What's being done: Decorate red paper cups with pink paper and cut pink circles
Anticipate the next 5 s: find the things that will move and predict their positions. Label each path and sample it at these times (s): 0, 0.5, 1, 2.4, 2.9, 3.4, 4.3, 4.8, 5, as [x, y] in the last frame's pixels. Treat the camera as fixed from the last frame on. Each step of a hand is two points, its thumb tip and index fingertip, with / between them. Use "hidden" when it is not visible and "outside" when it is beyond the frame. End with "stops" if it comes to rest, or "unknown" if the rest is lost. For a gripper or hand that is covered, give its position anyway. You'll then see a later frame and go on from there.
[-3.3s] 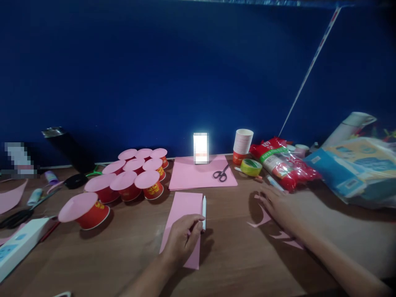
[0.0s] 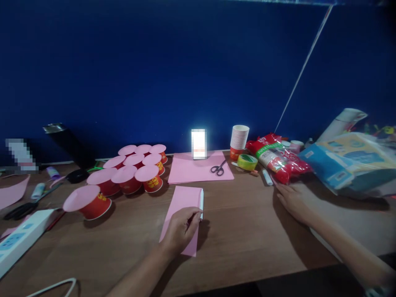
white marker pen: [202, 204] [202, 204] [202, 204] [261, 171] [236, 191] stops
folded pink paper strip: [184, 206] [184, 206] [187, 219] [206, 204] stops
left hand: [199, 214]/[204, 216] [183, 199]/[187, 196] [187, 224]/[190, 213] [270, 185]/[268, 181] [197, 176]/[198, 169] [201, 194]/[205, 186] [201, 194]/[205, 188] stops

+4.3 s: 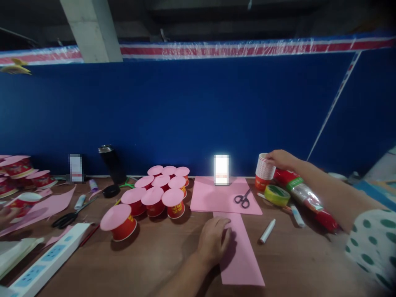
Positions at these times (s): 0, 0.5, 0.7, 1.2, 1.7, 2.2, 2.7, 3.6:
red paper cup: [266, 157] [265, 157] [265, 157] [266, 157] [267, 156] [270, 151] [234, 199] [214, 206]
left hand: [228, 230]/[231, 223] [228, 230]/[231, 224] [228, 230]/[232, 224] [228, 230]/[231, 225] [229, 231]/[232, 225] [228, 231]/[231, 225] [227, 227]/[221, 210] [216, 212]/[206, 200]
right hand: [266, 161]/[269, 165] [266, 161]/[269, 166] [265, 161]/[268, 165] [266, 160]/[269, 162] [264, 158]/[268, 159] [270, 145]/[270, 141] [247, 200]/[244, 193] [236, 254]/[232, 249]

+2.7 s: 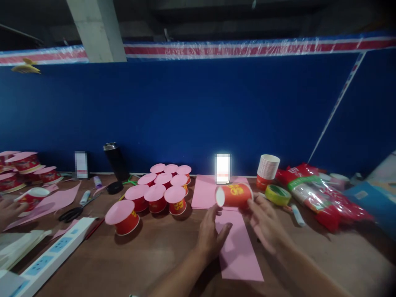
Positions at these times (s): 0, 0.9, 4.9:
red paper cup: [235, 196] [218, 202] hidden
left hand: [227, 224]/[222, 207] [217, 209]/[207, 197] unknown
right hand: [248, 197]/[245, 190] [236, 250]/[232, 245] unknown

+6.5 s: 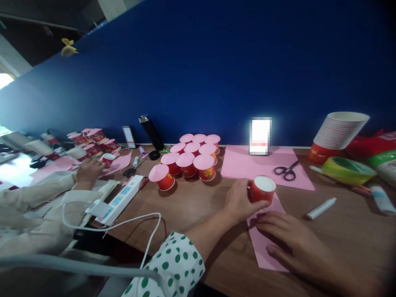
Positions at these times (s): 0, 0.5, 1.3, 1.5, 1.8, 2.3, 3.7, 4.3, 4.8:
white marker pen: [321, 209] [321, 209] [321, 209] [321, 209] [321, 209] [320, 210] [311, 205] [313, 205] hidden
right hand: [269, 244]/[255, 228] [268, 248]/[250, 223] [262, 243]/[247, 223] [267, 234]/[252, 217] [310, 202]/[301, 196] [321, 208]/[300, 202] [319, 191]/[316, 200] [313, 189]/[321, 201] unknown

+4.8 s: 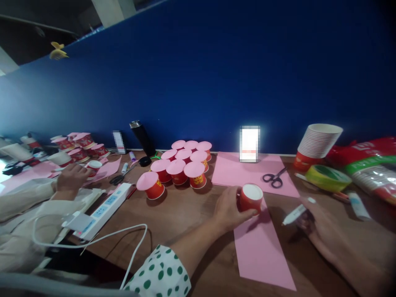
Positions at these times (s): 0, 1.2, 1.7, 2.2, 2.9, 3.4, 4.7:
left hand: [257, 214]/[243, 191] [253, 211]/[247, 187] [254, 210]/[248, 191] [257, 211]/[248, 191] [252, 207]/[247, 191] [256, 208]/[251, 190] [256, 206]/[255, 194]

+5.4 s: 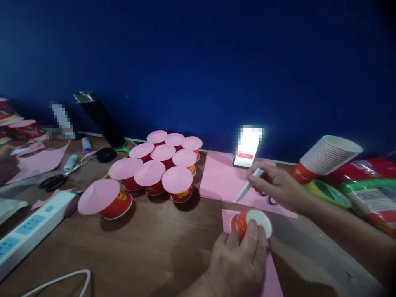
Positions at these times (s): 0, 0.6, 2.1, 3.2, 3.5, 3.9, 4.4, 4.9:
red paper cup: [251, 225] [249, 226] [249, 233] [250, 229] [251, 227] [250, 227] [249, 225] [252, 223]
white marker pen: [249, 185] [230, 196] [221, 213] [222, 207] [224, 203] [231, 197] [244, 196] [264, 200]
left hand: [254, 245]/[260, 228] [256, 242]/[260, 227] [266, 254]/[264, 232] [256, 250]/[264, 231] [254, 247]/[263, 231] [255, 244]/[260, 228] [255, 247]/[259, 228] [243, 241]/[258, 225]
right hand: [247, 179]/[250, 182] [228, 191]/[232, 196] [218, 215]/[227, 218] [217, 207]/[224, 209] [220, 200]/[226, 204] [228, 192]/[234, 196] [244, 189]/[247, 193] [266, 196]/[265, 199]

